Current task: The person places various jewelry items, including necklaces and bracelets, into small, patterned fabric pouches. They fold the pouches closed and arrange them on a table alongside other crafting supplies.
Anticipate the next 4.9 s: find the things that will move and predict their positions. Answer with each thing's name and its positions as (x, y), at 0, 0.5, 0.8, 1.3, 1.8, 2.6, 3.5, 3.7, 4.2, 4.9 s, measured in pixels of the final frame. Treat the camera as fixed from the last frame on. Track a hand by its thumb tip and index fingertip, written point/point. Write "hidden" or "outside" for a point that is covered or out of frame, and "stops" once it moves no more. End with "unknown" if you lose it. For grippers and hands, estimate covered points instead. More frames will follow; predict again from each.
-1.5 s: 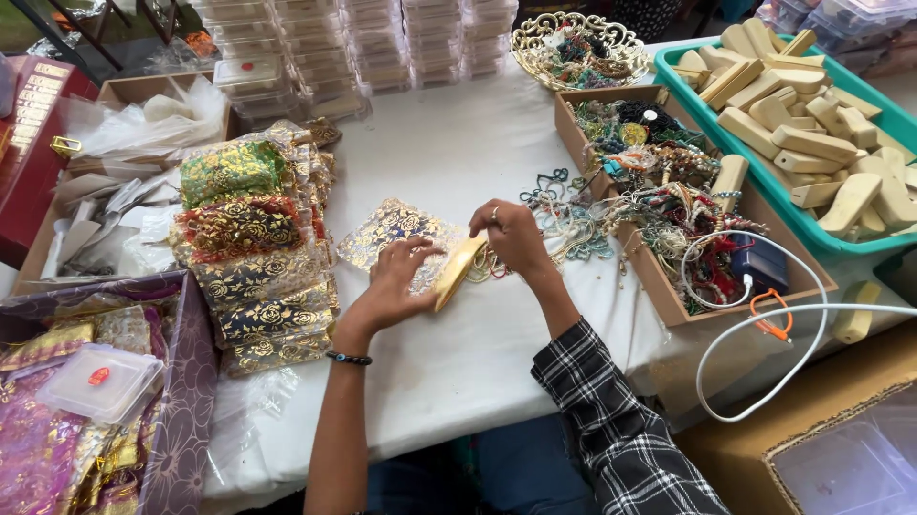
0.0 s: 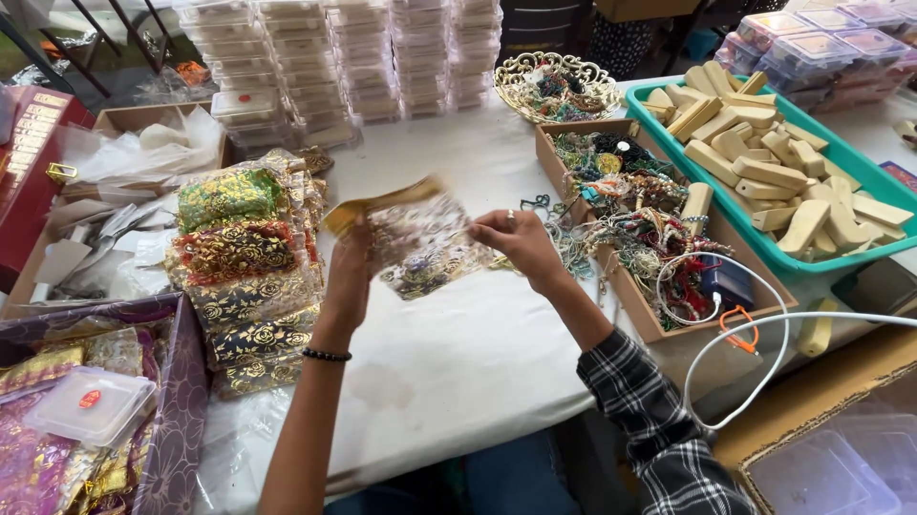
white organza pouch with gold roses: (413, 240) (443, 231) (477, 243) (452, 236) (428, 236) (436, 261) (434, 256) (437, 266) (435, 264) (446, 280)
left hand: (361, 219)/(389, 215) (393, 211)/(417, 198) (444, 279)/(444, 260) (417, 203)/(420, 195) (397, 268)/(401, 269) (414, 301)/(409, 286) (406, 289)/(409, 277) (406, 285)/(412, 272) (416, 306)/(415, 287) (417, 278)/(405, 259)
right hand: (470, 236)/(467, 234) (472, 216)/(478, 218) (490, 212)/(487, 207) (478, 187)/(475, 186) (467, 267)/(462, 259) (474, 282)/(474, 272) (476, 275)/(475, 267) (477, 269)/(476, 262) (471, 289)/(464, 277) (471, 261)/(471, 261)

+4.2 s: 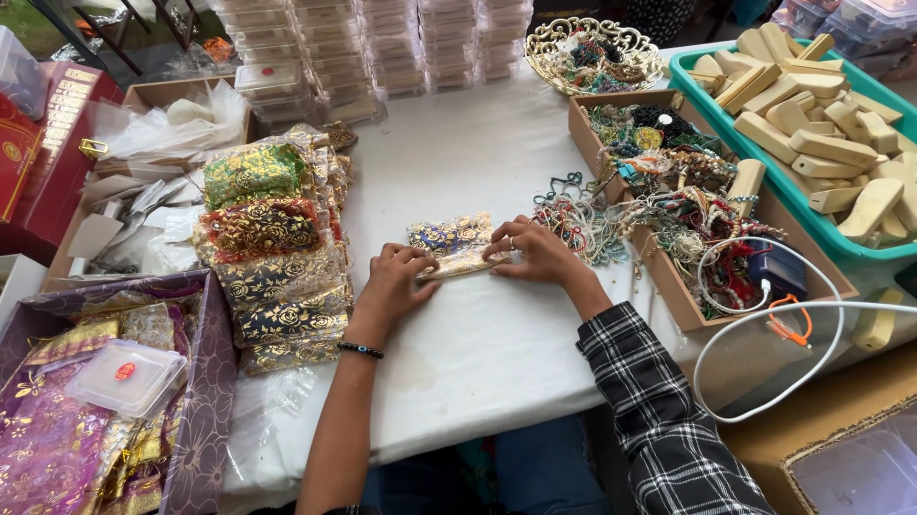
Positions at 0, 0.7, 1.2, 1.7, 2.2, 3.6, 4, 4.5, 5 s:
white organza pouch with gold roses: (454, 245) (467, 261) (469, 273) (456, 254) (246, 241) (227, 330) stops
pink organza pouch with gold print: (50, 432) (50, 432) (50, 432) (50, 432) (50, 432) outside (115, 289) (363, 215) (425, 191)
left hand: (436, 288)/(435, 268) (437, 259)/(425, 239) (449, 269)/(450, 256) (432, 242)/(454, 249) (408, 243)/(435, 251) (439, 255)/(466, 275) (447, 255)/(473, 274) (348, 258)/(389, 243) (306, 250)/(359, 228)
right hand: (492, 270)/(486, 258) (493, 241)/(493, 241) (492, 266)/(487, 247) (458, 232)/(466, 227) (278, 224)/(297, 231) outside (118, 239)/(125, 247) (386, 179)/(386, 185) (458, 180)/(449, 182)

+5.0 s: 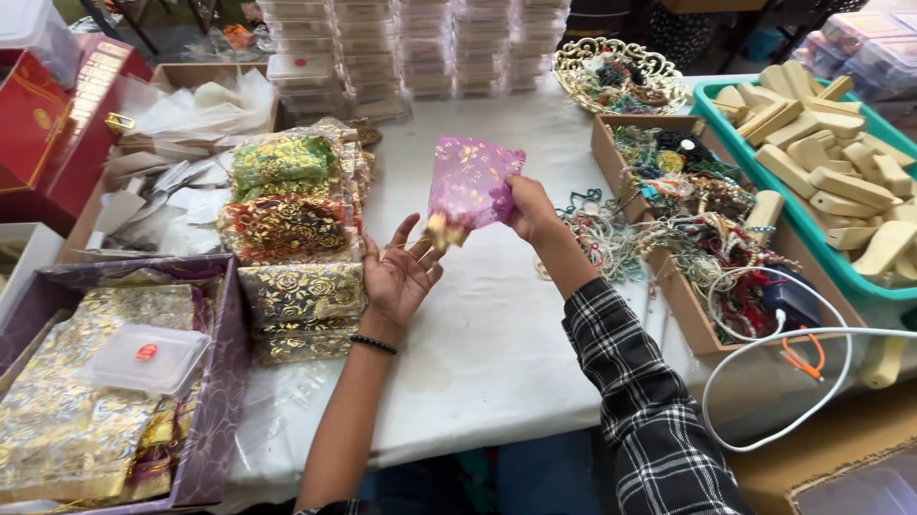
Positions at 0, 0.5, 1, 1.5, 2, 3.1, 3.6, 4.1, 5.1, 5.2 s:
pink organza pouch with gold print: (470, 186) (470, 211) (464, 207) (464, 212) (460, 232) (481, 242) (470, 240) (467, 231) (416, 215) (404, 217)
left hand: (363, 232)/(417, 215) (362, 230)/(418, 219) (360, 227)/(422, 215) (397, 240)/(411, 236) (458, 270)/(468, 271) (433, 248)/(418, 251) (360, 250)/(372, 221) (422, 258)/(432, 250) (409, 246)/(399, 227) (399, 238)/(383, 220)
right hand: (505, 178)/(495, 179) (525, 196)/(523, 191) (454, 248)/(457, 235) (450, 258)/(447, 243) (504, 227)/(500, 228) (744, 175)/(738, 164) (396, 253)/(415, 256) (447, 251)/(451, 244) (449, 270)/(438, 269) (458, 259)/(432, 257)

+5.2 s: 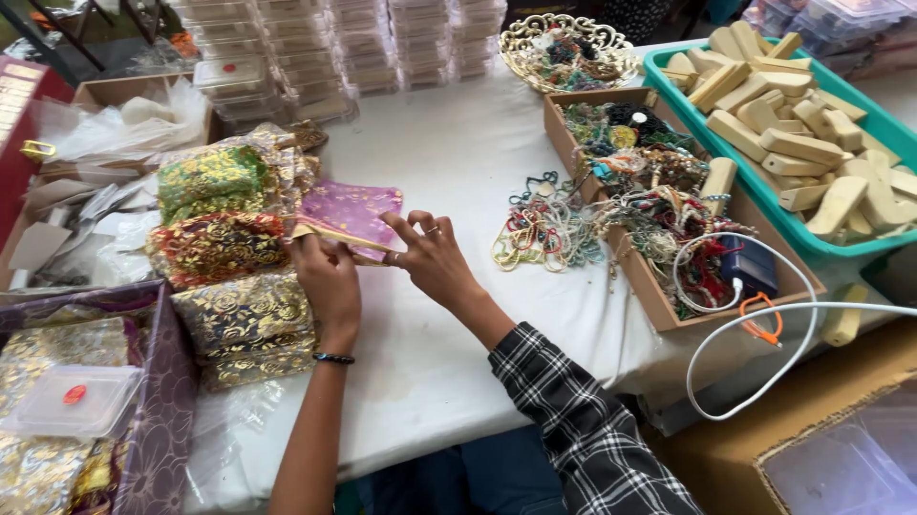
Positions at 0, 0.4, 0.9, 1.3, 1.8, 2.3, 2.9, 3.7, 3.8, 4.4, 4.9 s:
pink organza pouch with gold print: (351, 219) (379, 181) (415, 225) (415, 226) (403, 219) stops
bunch of multicolored bead strands: (533, 230) (533, 230) (533, 230) (518, 243) (534, 227) (475, 274) (464, 285) (447, 273) (446, 272) (451, 274) (453, 266)
left hand: (342, 242)/(323, 226) (421, 230)/(434, 209) (435, 272)/(441, 258) (422, 257)/(421, 237) (434, 263)/(433, 255) (439, 271)/(440, 251) (427, 274)/(436, 236) (429, 280)/(442, 234) (427, 281)/(444, 236) (430, 284)/(456, 267) (426, 277)/(439, 252)
right hand: (406, 257)/(380, 258) (473, 263)/(441, 249) (558, 220)/(571, 212) (516, 261)/(514, 237) (531, 199)/(531, 183) (460, 236)/(454, 219) (489, 285)/(484, 272) (458, 301)/(442, 287) (470, 294)/(447, 277) (491, 278)/(487, 261) (448, 309)/(470, 283)

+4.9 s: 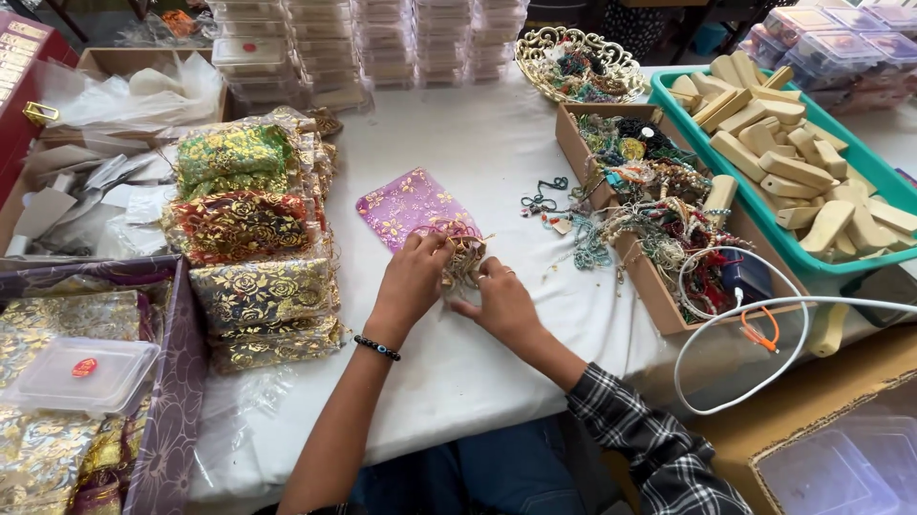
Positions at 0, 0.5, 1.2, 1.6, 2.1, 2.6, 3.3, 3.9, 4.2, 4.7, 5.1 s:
pink organza pouch with gold print: (420, 217) (420, 216) (428, 223) (426, 219) (460, 220) (464, 169) (462, 229) (453, 232) (459, 229) (456, 230) (471, 239)
bunch of multicolored bead strands: (461, 262) (456, 253) (443, 220) (435, 222) (458, 245) (456, 223) (453, 198) (447, 218) (450, 216) (450, 216) hidden
left hand: (437, 270)/(452, 246) (436, 264)/(442, 233) (435, 290)/(448, 224) (444, 256)/(457, 239) (425, 194)/(441, 177) (429, 140)/(435, 128) (435, 281)/(440, 271) (428, 257)/(417, 244) (444, 272)/(442, 258) (437, 273)/(437, 263) (431, 245)/(434, 236)
right hand: (455, 303)/(477, 279) (489, 273)/(469, 247) (523, 240)/(495, 235) (488, 258)/(484, 216) (499, 174)/(495, 167) (515, 111)/(505, 125) (517, 268)/(501, 260) (492, 238)/(495, 223) (498, 244)/(489, 242) (499, 265)/(491, 254) (512, 224)/(508, 226)

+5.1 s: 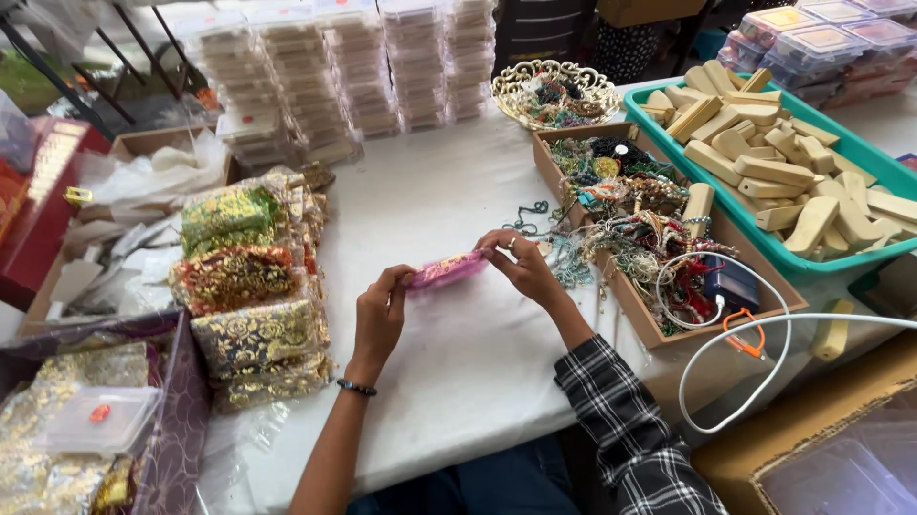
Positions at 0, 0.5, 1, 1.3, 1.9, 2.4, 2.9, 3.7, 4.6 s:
pink organza pouch with gold print: (446, 270) (427, 232) (448, 292) (453, 292) (440, 270) (443, 279) (461, 251) (426, 261) (270, 275)
left hand: (407, 279)/(410, 270) (383, 217)/(386, 211) (409, 290)/(415, 297) (408, 275)/(395, 265) (435, 267)/(443, 266) (432, 264)/(443, 255) (441, 274)/(436, 262) (382, 251)/(382, 247) (213, 267)/(209, 260)
right hand: (483, 252)/(481, 255) (475, 196)/(467, 199) (485, 270)/(482, 275) (475, 262)/(479, 264) (491, 198)/(485, 196) (455, 253)/(428, 262) (482, 238)/(456, 234) (453, 259)/(449, 253) (313, 272)/(310, 262)

